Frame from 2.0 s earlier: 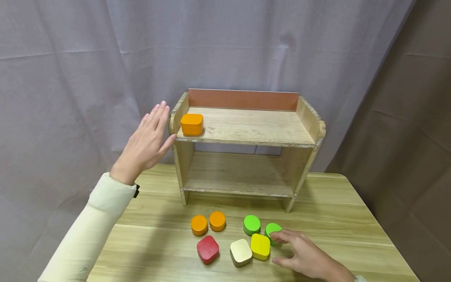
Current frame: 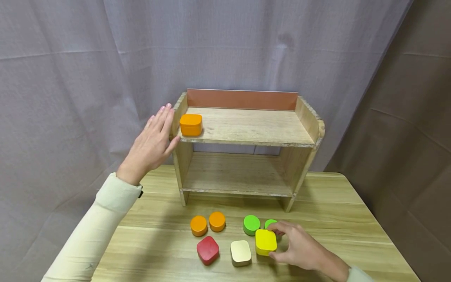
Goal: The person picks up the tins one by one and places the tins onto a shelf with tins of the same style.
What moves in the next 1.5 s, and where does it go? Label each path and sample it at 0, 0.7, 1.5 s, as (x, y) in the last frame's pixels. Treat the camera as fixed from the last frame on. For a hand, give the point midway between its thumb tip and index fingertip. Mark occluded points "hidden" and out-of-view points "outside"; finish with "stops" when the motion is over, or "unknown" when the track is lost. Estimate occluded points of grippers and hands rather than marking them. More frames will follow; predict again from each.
yellow square tin: (266, 242) (260, 223) (250, 185)
right hand: (274, 242) (269, 223) (260, 184)

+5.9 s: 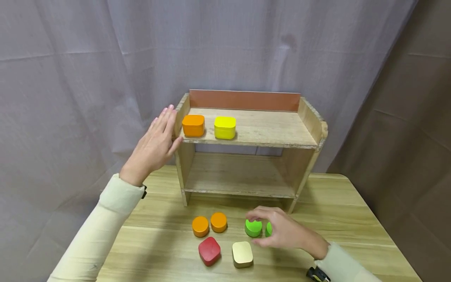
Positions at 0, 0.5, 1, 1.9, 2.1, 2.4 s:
gold square tin: (242, 254) (242, 254) (242, 254) (248, 236) (251, 223) (256, 198)

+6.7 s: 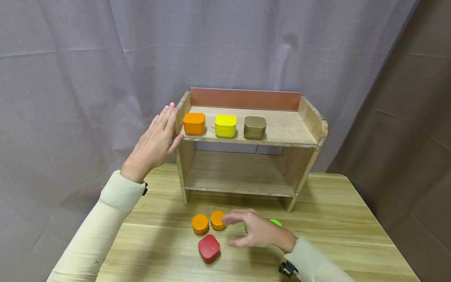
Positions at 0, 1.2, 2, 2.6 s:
red square tin: (209, 248) (209, 249) (229, 235) (264, 201)
right hand: (232, 230) (218, 247) (238, 234) (272, 203)

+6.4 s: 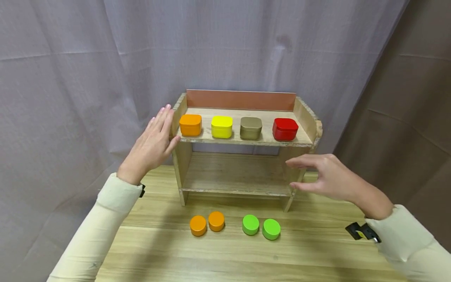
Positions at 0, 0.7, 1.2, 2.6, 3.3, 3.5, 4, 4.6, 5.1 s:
green round tin: (271, 229) (271, 229) (271, 229) (265, 227) (233, 218) (222, 212) (205, 194) (197, 181) (197, 179)
right hand: (296, 176) (285, 213) (282, 226) (272, 227) (242, 219) (232, 214) (215, 196) (206, 183) (205, 181)

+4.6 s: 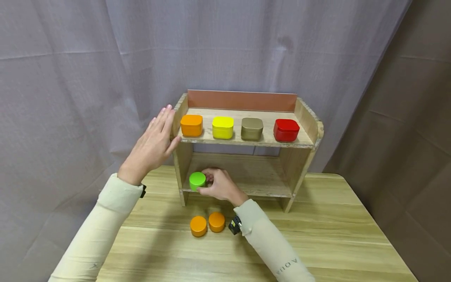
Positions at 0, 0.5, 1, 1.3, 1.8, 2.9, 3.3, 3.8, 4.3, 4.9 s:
orange round tin: (217, 222) (217, 222) (217, 222) (217, 222) (217, 222) (217, 222) (218, 223) (220, 215) (223, 199) (221, 184)
right hand: (206, 183) (205, 182) (212, 179) (221, 190) (229, 210) (224, 221) (225, 222) (228, 216) (231, 199) (229, 184)

